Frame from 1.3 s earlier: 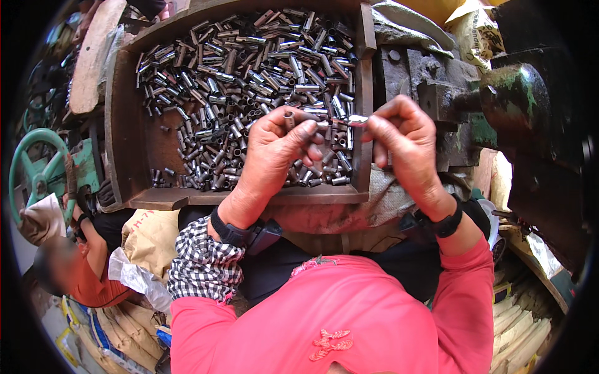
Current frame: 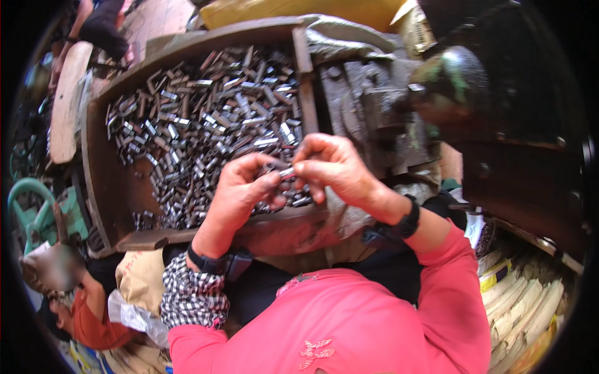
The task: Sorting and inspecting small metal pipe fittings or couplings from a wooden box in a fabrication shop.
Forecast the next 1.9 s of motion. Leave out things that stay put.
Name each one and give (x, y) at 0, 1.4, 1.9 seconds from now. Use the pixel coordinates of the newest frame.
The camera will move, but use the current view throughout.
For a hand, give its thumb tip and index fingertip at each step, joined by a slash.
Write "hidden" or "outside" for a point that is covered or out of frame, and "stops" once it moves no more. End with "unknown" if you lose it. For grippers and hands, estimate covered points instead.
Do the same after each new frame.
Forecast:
shiny metal tube fitting: (287, 173) (350, 99) (360, 111)
dark metal tube fitting: (269, 169) (328, 96) (340, 106)
left hand: (278, 175)/(280, 169) (339, 101)/(335, 101) (354, 112)/(351, 107)
right hand: (299, 168)/(298, 167) (570, 198)/(580, 181) unknown

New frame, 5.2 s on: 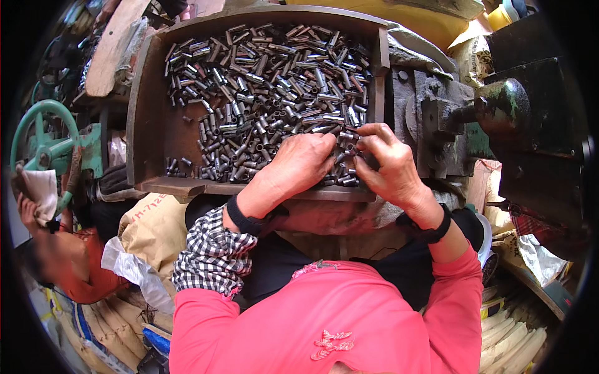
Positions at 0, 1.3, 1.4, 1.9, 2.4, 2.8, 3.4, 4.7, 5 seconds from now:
shiny metal tube fitting: hidden (357, 150) (357, 149) (354, 151) (359, 160) (354, 188) (305, 137) (329, 134) (326, 133)
left hand: (332, 157)/(326, 151) (334, 141)/(338, 138) (336, 142)/(340, 139) (343, 148)/(347, 143) (347, 159)/(350, 152) (353, 196)/(354, 180) (317, 149)/(323, 135) (329, 145)/(338, 140) (336, 142)/(340, 139)
right hand: (360, 159)/(363, 151) (366, 157)/(364, 147) (367, 156)/(364, 149) (372, 149)/(365, 150) (375, 155)/(371, 155) (372, 177)/(365, 167) (348, 126)/(349, 116) (364, 141)/(361, 136) (366, 140)/(362, 139)

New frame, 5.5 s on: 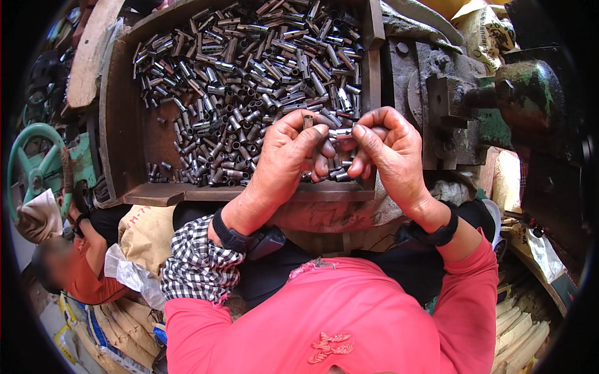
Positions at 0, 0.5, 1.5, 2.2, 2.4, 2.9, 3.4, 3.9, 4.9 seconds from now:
shiny metal tube fitting: (308, 122) (322, 133) (300, 138) (306, 130) (307, 128) (303, 125) (300, 123) (309, 126) (385, 71)
shiny metal tube fitting: (341, 134) (341, 139) (307, 136) (314, 127) (316, 124) (316, 119) (314, 118) (322, 123) (393, 71)
shiny metal tube fitting: hidden hidden hidden (342, 129) (352, 131) (349, 129) (351, 130) (349, 151) (409, 83)
left hand: (322, 126)/(328, 125) (332, 139)/(337, 136) (300, 143)/(306, 132) (308, 137)/(305, 130) (330, 137)/(323, 131) (334, 132)/(334, 126) (331, 128)/(333, 128) (342, 138)/(341, 139) (401, 83)/(395, 80)
right hand: (360, 129)/(359, 128) (349, 144)/(356, 144) (331, 90)/(334, 85) (356, 132)/(358, 131) (365, 131)/(363, 127) (369, 127)/(364, 124) (370, 129)/(366, 126) (362, 150)/(359, 147) (562, 228)/(574, 222)

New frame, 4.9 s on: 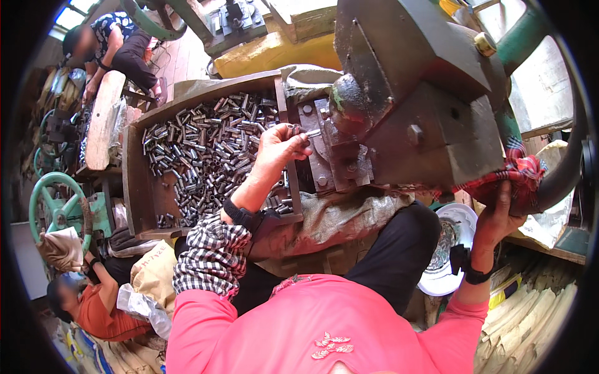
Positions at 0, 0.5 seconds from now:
press handwheel wrapped in red plaid cloth: (518, 176) (549, 161)
right hand: (504, 182)/(521, 169) (567, 141)/(567, 109)

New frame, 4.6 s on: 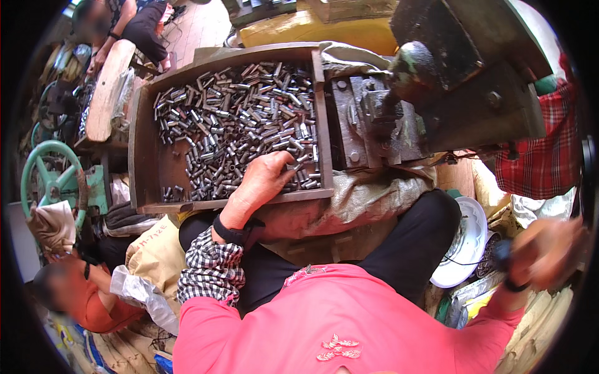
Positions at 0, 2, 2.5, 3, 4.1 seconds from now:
shiny metal tube fitting: hidden (304, 150) (300, 157) (319, 171) hidden
left hand: (294, 171)/(292, 161) (283, 155)/(287, 149) (287, 154)/(291, 153) (313, 180)/(316, 174) (267, 165)/(267, 163)
right hand: (516, 246)/(536, 227) (311, 154)/(311, 155) (312, 155)/(311, 157) (321, 169)/(324, 167) (300, 143)/(301, 135)

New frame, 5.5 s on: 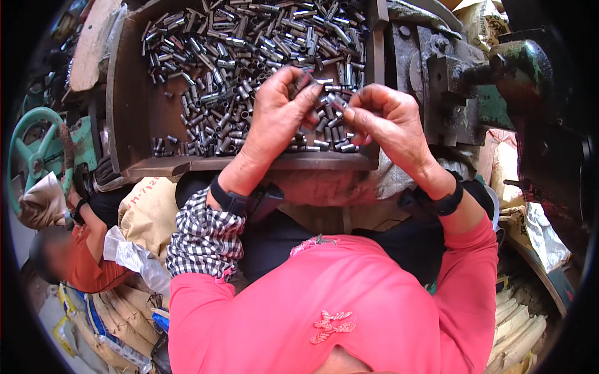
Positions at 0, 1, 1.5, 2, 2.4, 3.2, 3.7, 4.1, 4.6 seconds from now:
shiny metal tube fitting: (301, 83) (314, 95) (310, 92) (306, 90) hidden hidden (320, 95) (322, 96) (331, 102)
shiny metal tube fitting: (338, 103) (346, 104) (342, 106) (319, 88) hidden hidden (331, 93) (335, 96) (342, 97)
shiny metal tube fitting: hidden hidden hidden hidden hidden (341, 116) (349, 108) (354, 108) (356, 105)
left hand: (320, 87)/(316, 89) (325, 102)/(330, 97) (334, 117)/(339, 94) (317, 100)/(323, 87) (311, 112)/(314, 98) (315, 112)/(314, 105) (347, 107)/(341, 97) (347, 107)/(342, 96) (351, 108)/(347, 97)
right hand: (349, 120)/(349, 119) (364, 100)/(363, 95) (361, 104)/(361, 100) (364, 82)/(367, 77) (351, 83)/(350, 80) (353, 109)/(353, 105) (361, 102)/(357, 103) (363, 102)/(359, 109) (365, 105)/(361, 107)

